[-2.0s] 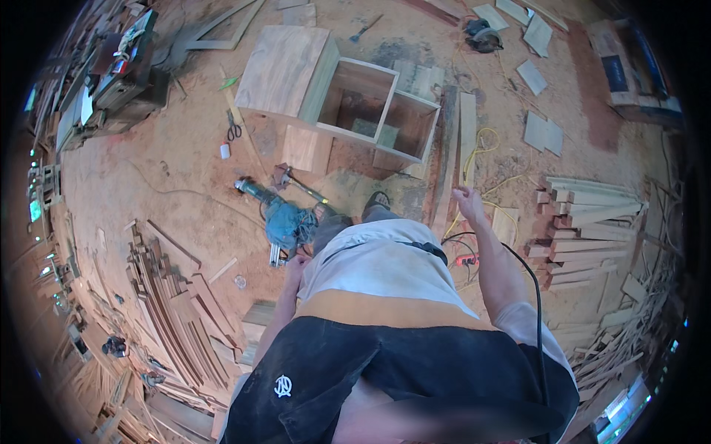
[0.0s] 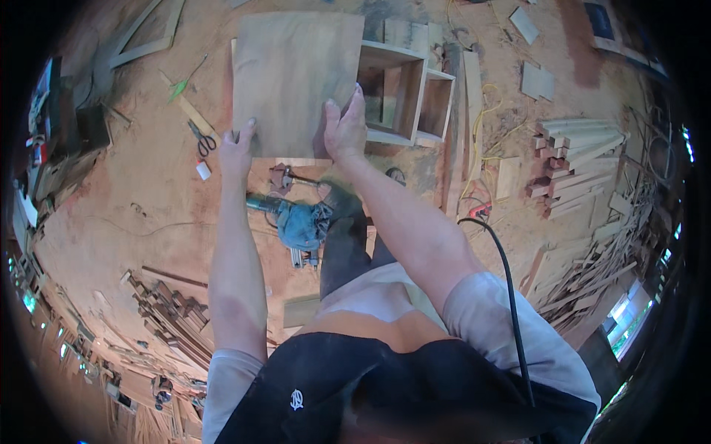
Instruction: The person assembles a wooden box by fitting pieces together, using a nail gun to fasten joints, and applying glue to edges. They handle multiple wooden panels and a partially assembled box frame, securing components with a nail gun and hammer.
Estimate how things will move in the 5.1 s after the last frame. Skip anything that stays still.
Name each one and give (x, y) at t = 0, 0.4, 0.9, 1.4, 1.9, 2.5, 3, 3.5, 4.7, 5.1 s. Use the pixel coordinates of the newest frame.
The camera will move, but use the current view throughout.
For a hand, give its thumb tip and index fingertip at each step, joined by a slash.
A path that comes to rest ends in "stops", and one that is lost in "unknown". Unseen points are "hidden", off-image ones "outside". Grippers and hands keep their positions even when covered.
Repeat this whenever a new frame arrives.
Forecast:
large square wooden panel: (297, 84) (297, 83) (298, 74) (298, 102) (289, 95) (290, 89) (299, 80) (300, 93) (286, 118) (293, 105)
left hand: (252, 122)/(244, 129) (253, 120)/(248, 124) (262, 116)/(255, 124) (269, 132)/(266, 143) (276, 109)/(247, 111) (276, 115)/(242, 115) (274, 119)/(238, 119) (261, 80)/(237, 79) (286, 170)/(280, 177) (331, 278)/(329, 279)
right hand: (330, 105)/(359, 87) (331, 104)/(360, 86) (343, 97)/(371, 83) (354, 103)/(385, 90) (351, 115)/(381, 98) (359, 132)/(387, 113) (350, 148)/(380, 127) (343, 135)/(368, 109) (351, 112)/(386, 95) (339, 119)/(358, 95)

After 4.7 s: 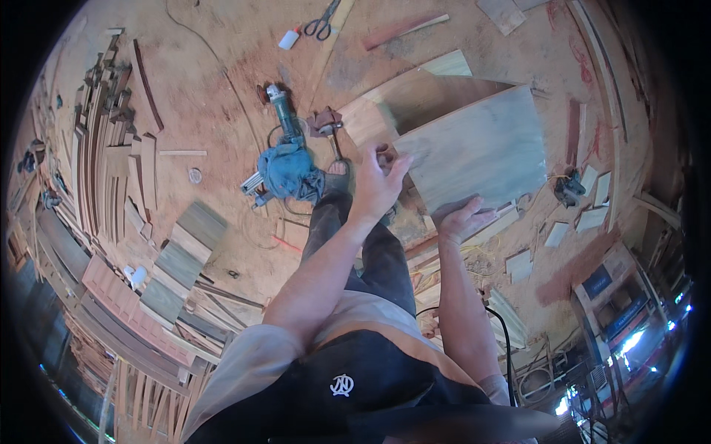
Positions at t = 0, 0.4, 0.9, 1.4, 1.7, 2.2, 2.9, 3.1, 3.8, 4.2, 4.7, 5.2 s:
left hand: (404, 163)/(384, 155) (287, 245)/(281, 242) (378, 254)/(372, 239) (286, 296)/(280, 290) (288, 311)/(285, 308) (297, 268)/(294, 260) (322, 286)/(322, 281) (324, 298)/(323, 293) (265, 313)/(267, 312) (214, 300)/(219, 298) (190, 273)/(195, 272) (152, 250)/(158, 249)
right hand: (481, 195)/(494, 206) (469, 186)/(487, 187) (439, 226)/(442, 205) (439, 184)/(448, 170) (481, 165)/(480, 155) (500, 231)/(507, 214) (492, 287)/(495, 274) (459, 263)/(462, 243) (402, 282)/(412, 270) (299, 293)/(310, 278) (214, 212)/(224, 198) (105, 145)/(113, 126)

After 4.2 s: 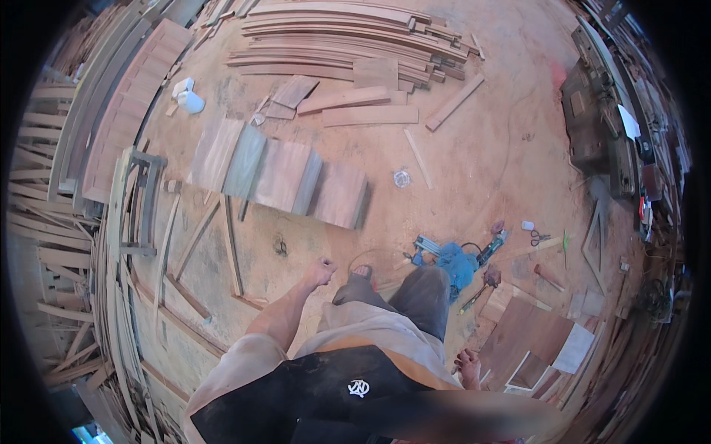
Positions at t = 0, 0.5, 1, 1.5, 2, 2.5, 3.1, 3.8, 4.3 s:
pale rectangular wooden panel: (294, 91) (294, 91) (294, 91) (294, 91) (302, 95) (324, 91) (340, 66) (524, 139) (397, 318)
small brownish wooden panel: (280, 110) (280, 110) (280, 110) (280, 110) (280, 110) (292, 109) (298, 87) (371, 79) (441, 80)
left hand: (336, 265)/(333, 268) (359, 219)/(354, 223) (341, 145)/(341, 154) (303, 124)/(303, 131) (310, 92)/(313, 100) (279, 111)/(266, 116) (288, 100)/(283, 102) (332, 80)/(329, 80) (427, 78)/(426, 75)
right hand: (463, 351)/(465, 348) (480, 248)/(482, 249) (498, 113)/(501, 117) (407, 111)/(416, 114) (323, 88)/(323, 98) (341, 91)/(343, 96) (349, 67)/(356, 72) (498, 139)/(509, 159) (389, 306)/(382, 316)

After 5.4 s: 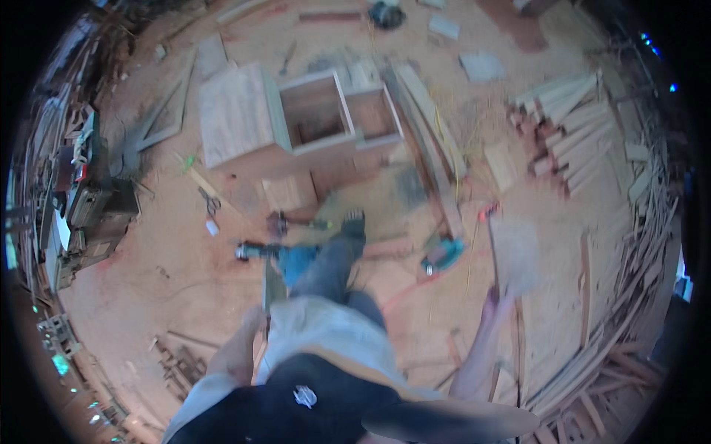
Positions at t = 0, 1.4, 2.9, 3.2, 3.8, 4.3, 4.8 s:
pale rectangular wooden panel: (514, 255) (427, 111) (370, 116) stops
small brownish wooden panel: (271, 289) (301, 254) (305, 240) (299, 241) (305, 228) (313, 223) (313, 223)
left hand: (266, 315)/(263, 317) (305, 272)/(303, 269) (311, 253)/(308, 254) (316, 255)/(314, 257) (322, 222)/(314, 221) (259, 165)/(253, 160) (248, 151)/(241, 151)
right hand: (511, 273)/(507, 268) (449, 130)/(447, 127) (392, 122)/(397, 119) (391, 122)/(396, 115) (395, 130)/(400, 117) (394, 119)/(395, 114) (389, 120)/(394, 115)

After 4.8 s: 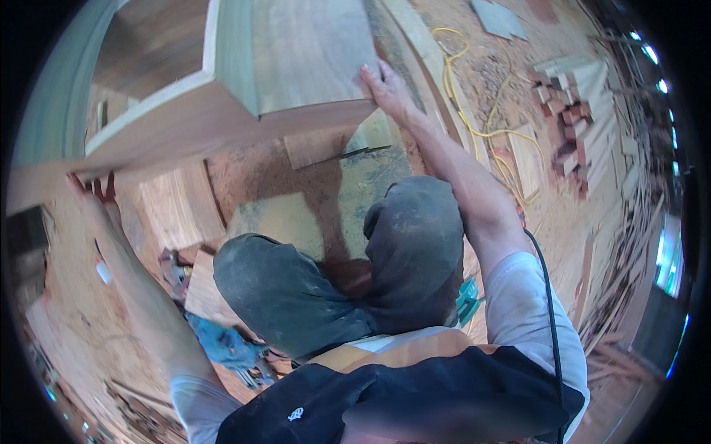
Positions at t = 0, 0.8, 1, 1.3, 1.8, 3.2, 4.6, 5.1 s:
pale rectangular wooden panel: (313, 50) (314, 42) (312, 43) (311, 52) (307, 58) (308, 56) (174, 338) (204, 298)
left hand: (74, 176)/(78, 171) (338, 150)/(304, 126) (329, 128)/(289, 131) (340, 110)/(294, 133) (378, 121)/(321, 111) (301, 115)/(281, 127) (202, 419)/(203, 428) (249, 343)/(252, 343)
right hand: (364, 67)/(371, 61) (403, 3)/outside outside outside/(313, 1) (318, 3)/(318, 9) (294, 10)/(291, 2) (171, 22)/outside (392, 126)/(391, 103)

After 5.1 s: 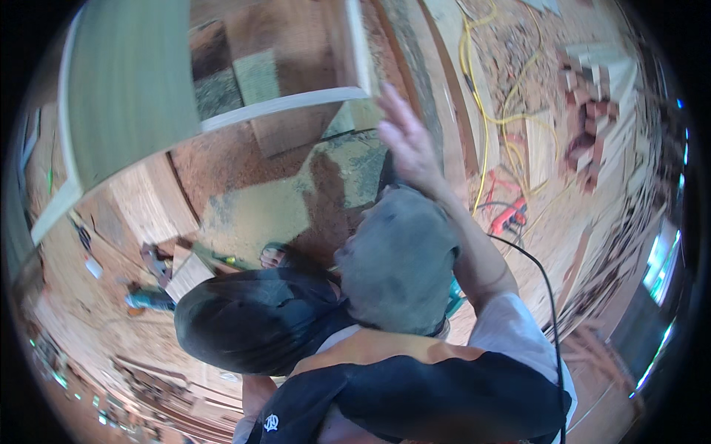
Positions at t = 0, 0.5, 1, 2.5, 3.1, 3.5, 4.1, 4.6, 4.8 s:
pale rectangular wooden panel: (191, 277) (186, 260) hidden (220, 281) (220, 281) (220, 281) (220, 281) (220, 281) hidden
left hand: (236, 324)/(239, 321) (201, 305)/(201, 301) (188, 302)/(188, 298) unknown
right hand: (383, 122)/(385, 87) (354, 129)/(365, 95) (349, 102)/(351, 86) unknown

